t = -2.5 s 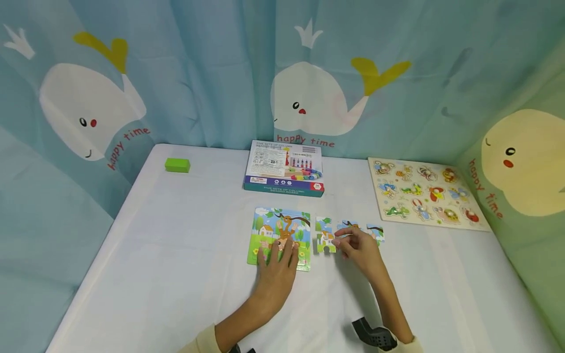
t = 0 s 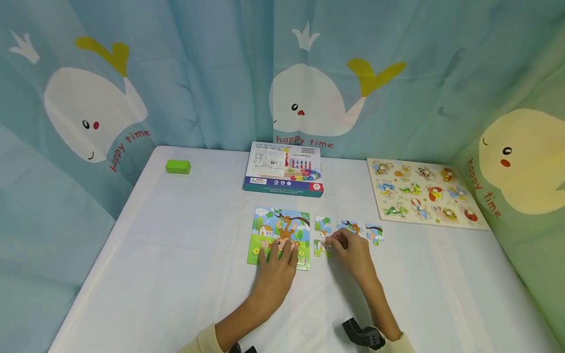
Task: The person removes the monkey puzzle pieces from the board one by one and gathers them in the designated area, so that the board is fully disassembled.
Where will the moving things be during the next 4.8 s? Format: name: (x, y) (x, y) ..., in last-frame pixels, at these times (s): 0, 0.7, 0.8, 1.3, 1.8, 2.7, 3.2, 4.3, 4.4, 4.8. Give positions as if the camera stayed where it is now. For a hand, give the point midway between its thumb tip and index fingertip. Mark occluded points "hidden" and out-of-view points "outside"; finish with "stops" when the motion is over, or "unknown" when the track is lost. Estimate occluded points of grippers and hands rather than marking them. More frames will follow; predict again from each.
puzzle piece with monkey face: (281, 236) (281, 236) (281, 236) (281, 236) (282, 237) (281, 237) (281, 237) (281, 236) (281, 235) (292, 223)
right hand: (339, 240) (291, 222) (290, 223) (292, 223) (292, 223) (292, 221) (291, 222) (293, 221) (294, 219) (306, 210)

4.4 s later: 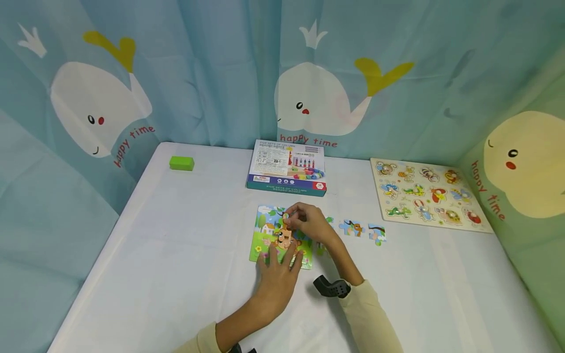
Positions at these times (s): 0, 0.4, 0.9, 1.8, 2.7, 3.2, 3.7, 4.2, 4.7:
puzzle piece with monkey face: (283, 233) (295, 222) (335, 232) (353, 253) stops
right hand: (296, 218) (308, 209) (350, 220) (371, 243) (370, 245) (371, 246) (372, 247) (372, 246) (324, 229)

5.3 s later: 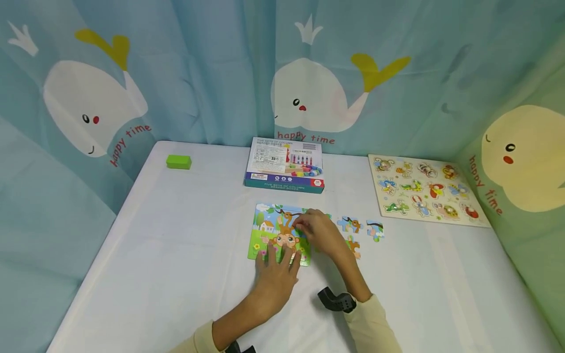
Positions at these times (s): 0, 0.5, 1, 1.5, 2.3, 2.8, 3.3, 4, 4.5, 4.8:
puzzle piece with monkey eye and sky: (299, 234) (299, 234) (299, 234) (300, 234) (298, 234) (295, 228) (296, 228) (322, 227) (367, 242) (375, 251)
right hand: (306, 227) (305, 227) (305, 228) (307, 230) (311, 236) (309, 225) (308, 224) (339, 218) (384, 235) (396, 245)

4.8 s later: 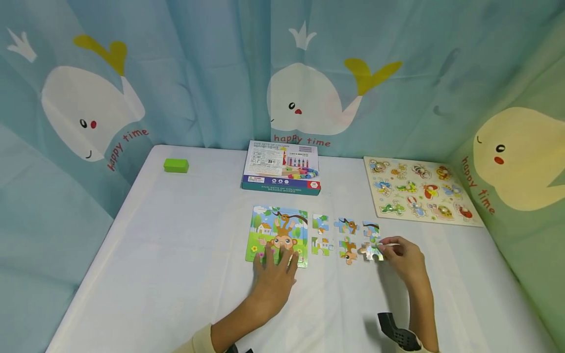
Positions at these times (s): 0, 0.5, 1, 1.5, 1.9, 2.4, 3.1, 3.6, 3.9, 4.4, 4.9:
right hand: (391, 245) (393, 247) (394, 248) (394, 249) (394, 250) (394, 250) (365, 222) (285, 227) (276, 231) stops

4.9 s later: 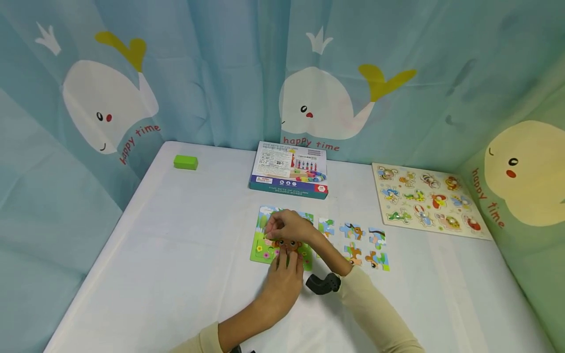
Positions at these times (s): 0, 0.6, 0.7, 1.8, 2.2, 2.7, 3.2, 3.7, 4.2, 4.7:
green corner puzzle piece with flowers: (263, 249) (265, 247) (266, 245) (306, 229) (324, 259) (325, 276) stops
right hand: (278, 235) (279, 236) (279, 234) (319, 219) (338, 252) (339, 270) stops

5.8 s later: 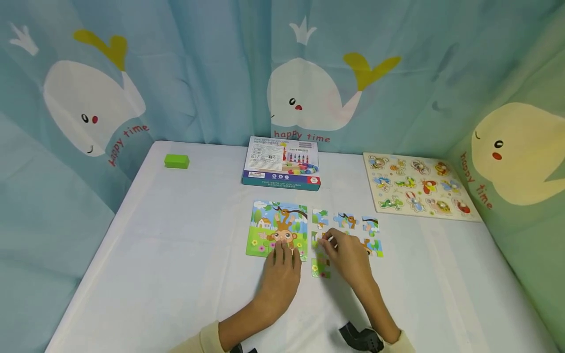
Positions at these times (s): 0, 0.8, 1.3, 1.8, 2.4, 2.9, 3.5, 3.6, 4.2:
left hand: (308, 261) (277, 223) (268, 229) stops
right hand: (331, 244) (295, 239) (292, 246) (292, 246) (293, 246) (292, 245) (292, 244) (293, 243) (296, 239)

